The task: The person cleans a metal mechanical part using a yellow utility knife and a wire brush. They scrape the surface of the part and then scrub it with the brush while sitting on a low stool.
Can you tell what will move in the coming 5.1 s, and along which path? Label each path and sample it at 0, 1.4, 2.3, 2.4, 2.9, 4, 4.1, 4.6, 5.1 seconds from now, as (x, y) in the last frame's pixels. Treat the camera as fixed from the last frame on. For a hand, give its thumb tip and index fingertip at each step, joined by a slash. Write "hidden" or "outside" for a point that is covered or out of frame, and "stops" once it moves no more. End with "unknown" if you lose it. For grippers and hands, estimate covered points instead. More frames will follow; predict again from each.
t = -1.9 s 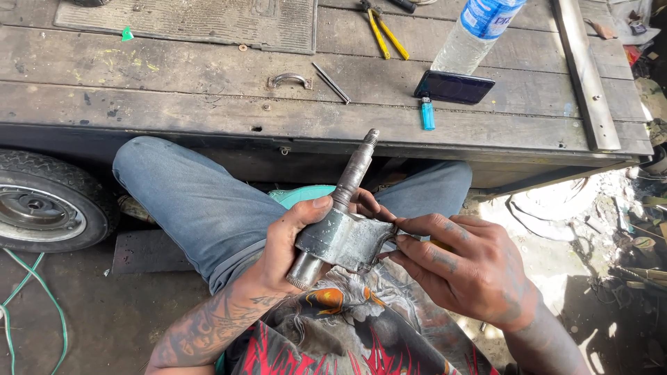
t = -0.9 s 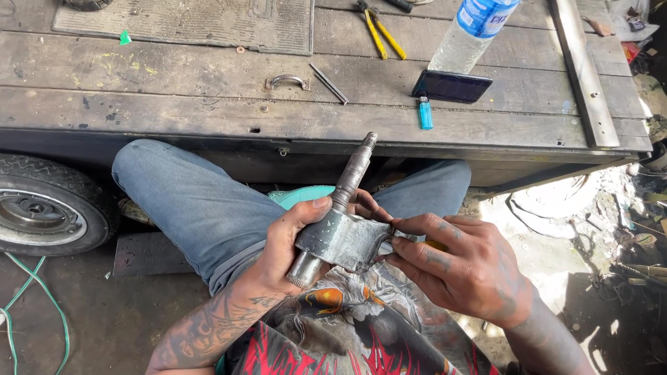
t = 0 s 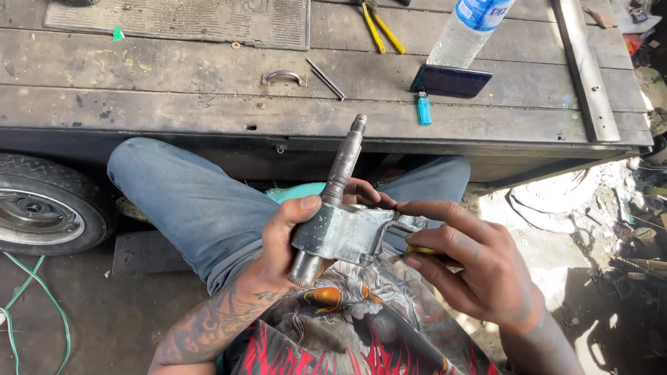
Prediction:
metal arm with axle shaft: (339, 230) (353, 242) (349, 238) (351, 238) (350, 235) (353, 239) (355, 243) stops
yellow utility knife: (423, 250) (415, 248) (408, 244) (409, 244) (410, 241) (414, 244) (424, 248) (416, 259) (411, 261)
left hand: (314, 201)/(375, 196) (321, 233)/(379, 213) (327, 217)/(379, 213) (330, 218)/(380, 214) (330, 213)/(379, 208) (341, 214)/(386, 215) (345, 216)/(390, 218) (353, 218)/(397, 228) (348, 217)/(394, 224)
right hand: (409, 257)/(412, 245) (397, 260)/(416, 245) (395, 259)/(406, 244) (396, 260)/(408, 245) (402, 254)/(415, 241) (399, 260)/(409, 246) (399, 270)/(407, 251) (411, 275)/(416, 256) (405, 276)/(415, 260)

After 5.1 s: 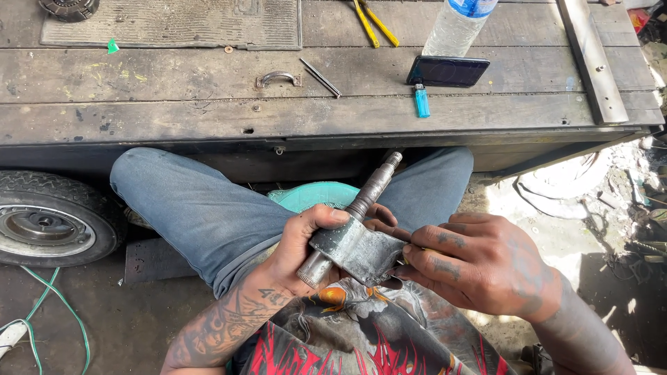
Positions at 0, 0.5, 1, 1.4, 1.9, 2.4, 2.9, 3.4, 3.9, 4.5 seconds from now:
metal arm with axle shaft: (354, 247) (357, 253) (358, 251) (360, 251) (359, 246) (366, 247) (365, 250) (370, 252) (348, 266) (315, 274)
yellow utility knife: (407, 258) (410, 265) (409, 262) (412, 265) (413, 257) (416, 258) (415, 264) (416, 271) (489, 251) (450, 272)
left hand: (343, 216)/(391, 220) (350, 225)/(396, 224) (351, 219)/(397, 223) (350, 221)/(399, 223) (348, 218)/(398, 220) (355, 217)/(405, 219) (353, 222)/(405, 221) (361, 223)/(411, 223) (307, 272)/(381, 217) (254, 303)/(328, 231)
right hand: (402, 274)/(412, 257) (400, 279)/(422, 268) (406, 276)/(413, 255) (406, 279)/(418, 261) (406, 272)/(418, 258) (409, 272)/(423, 254) (409, 276)/(423, 262) (408, 284)/(426, 269) (474, 257)/(489, 242) (468, 271)/(431, 263)

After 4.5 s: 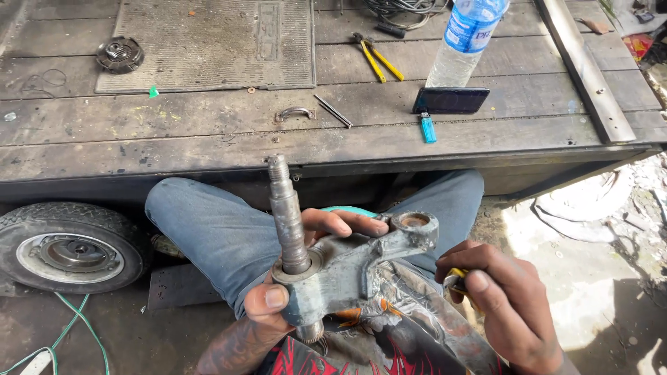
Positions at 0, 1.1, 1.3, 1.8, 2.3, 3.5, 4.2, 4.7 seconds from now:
metal arm with axle shaft: (333, 271) (320, 298) (328, 295) (330, 301) (335, 283) (336, 244) (340, 252) (343, 242)
yellow utility knife: (459, 278) (394, 301) (397, 304) (405, 288) (404, 283) (402, 272) (406, 271) (406, 263)
left hand: (282, 293)/(344, 235) (372, 314)/(286, 347) (372, 308)/(297, 341) (365, 277)/(323, 295) (386, 333)/(356, 365) (322, 308)/(268, 225) (319, 326)/(274, 238) (326, 306)/(290, 217)
right hand: (475, 275)/(441, 271) (386, 318)/(371, 287) (378, 315)/(372, 292) (383, 294)/(369, 245) (381, 285)/(360, 254) (386, 275)/(370, 242) (381, 271)/(371, 247) (383, 261)/(376, 245)

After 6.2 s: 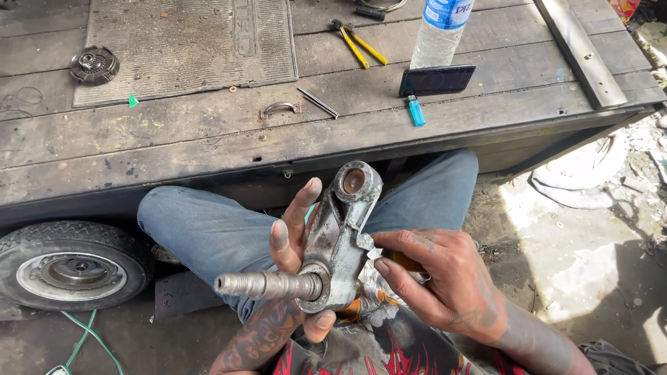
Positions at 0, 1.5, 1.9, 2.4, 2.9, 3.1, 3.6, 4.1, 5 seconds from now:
left hand: (323, 301)/(276, 273) (316, 307)/(279, 199) (321, 300)/(281, 198) (310, 318)/(274, 208) (316, 324)/(293, 295) (308, 314)/(269, 202) (303, 324)/(272, 201) (308, 296)/(273, 195) (326, 295)/(280, 191)

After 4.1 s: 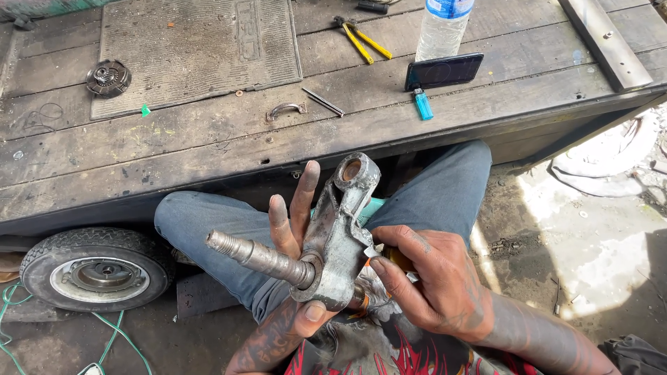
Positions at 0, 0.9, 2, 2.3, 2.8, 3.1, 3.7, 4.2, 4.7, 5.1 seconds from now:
metal arm with axle shaft: (335, 240) (339, 239) (338, 237) (340, 240) (337, 239) (337, 235) (295, 267) (303, 231) (328, 222) (333, 237)
yellow utility knife: (397, 257) (400, 255) (397, 249) (402, 256) (400, 255) (406, 245) (551, 239) (491, 222) (401, 225) (435, 188)
left hand: (308, 300)/(271, 201) (325, 298)/(276, 197) (323, 304)/(276, 205) (320, 299)/(274, 203) (319, 322)/(284, 294) (315, 290)/(275, 186) (241, 300)/(283, 172) (271, 256)/(280, 149) (349, 263)/(313, 162) (352, 286)/(283, 205)
right hand: (376, 264)/(374, 239) (380, 264)/(376, 237) (378, 255)/(373, 232) (383, 264)/(377, 238) (380, 262)/(375, 237) (397, 252)/(379, 234) (571, 218)/(557, 188) (485, 231)/(486, 207) (392, 235)/(377, 215) (426, 198)/(418, 176)

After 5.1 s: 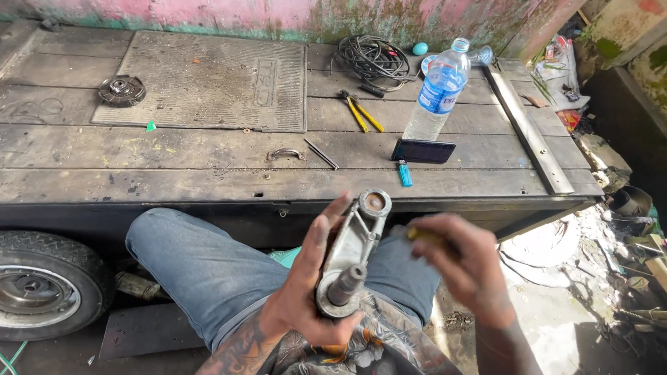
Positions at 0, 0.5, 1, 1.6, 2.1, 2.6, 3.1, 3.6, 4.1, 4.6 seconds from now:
metal arm with axle shaft: (349, 258) (279, 210) (249, 199) (229, 195) (240, 209) (265, 224) (286, 228) (293, 241) (291, 245) (278, 246)
yellow utility knife: (425, 237) (370, 188) (358, 171) stops
yellow wire brush: (356, 114) (356, 114) (354, 113) (356, 102) (307, 138) (330, 167) (306, 185) (314, 217) (336, 215) (418, 146)
left hand: (351, 310)/(323, 220) (264, 218)/(262, 167) (229, 206)/(242, 172) (209, 204)/(222, 167) (223, 217)/(221, 179) (257, 239)/(252, 195) (300, 250)/(255, 200) (285, 261)/(268, 195) (272, 267)/(279, 187) (270, 275)/(261, 198)
right hand: (417, 245)/(412, 226) (369, 192)/(365, 180) (363, 135)/(366, 119) (371, 118)/(363, 113) (327, 158)/(327, 178) (376, 193)/(362, 173) (348, 222)/(336, 194) (375, 236)/(346, 224) (392, 235)/(371, 220) (443, 174)/(436, 154)

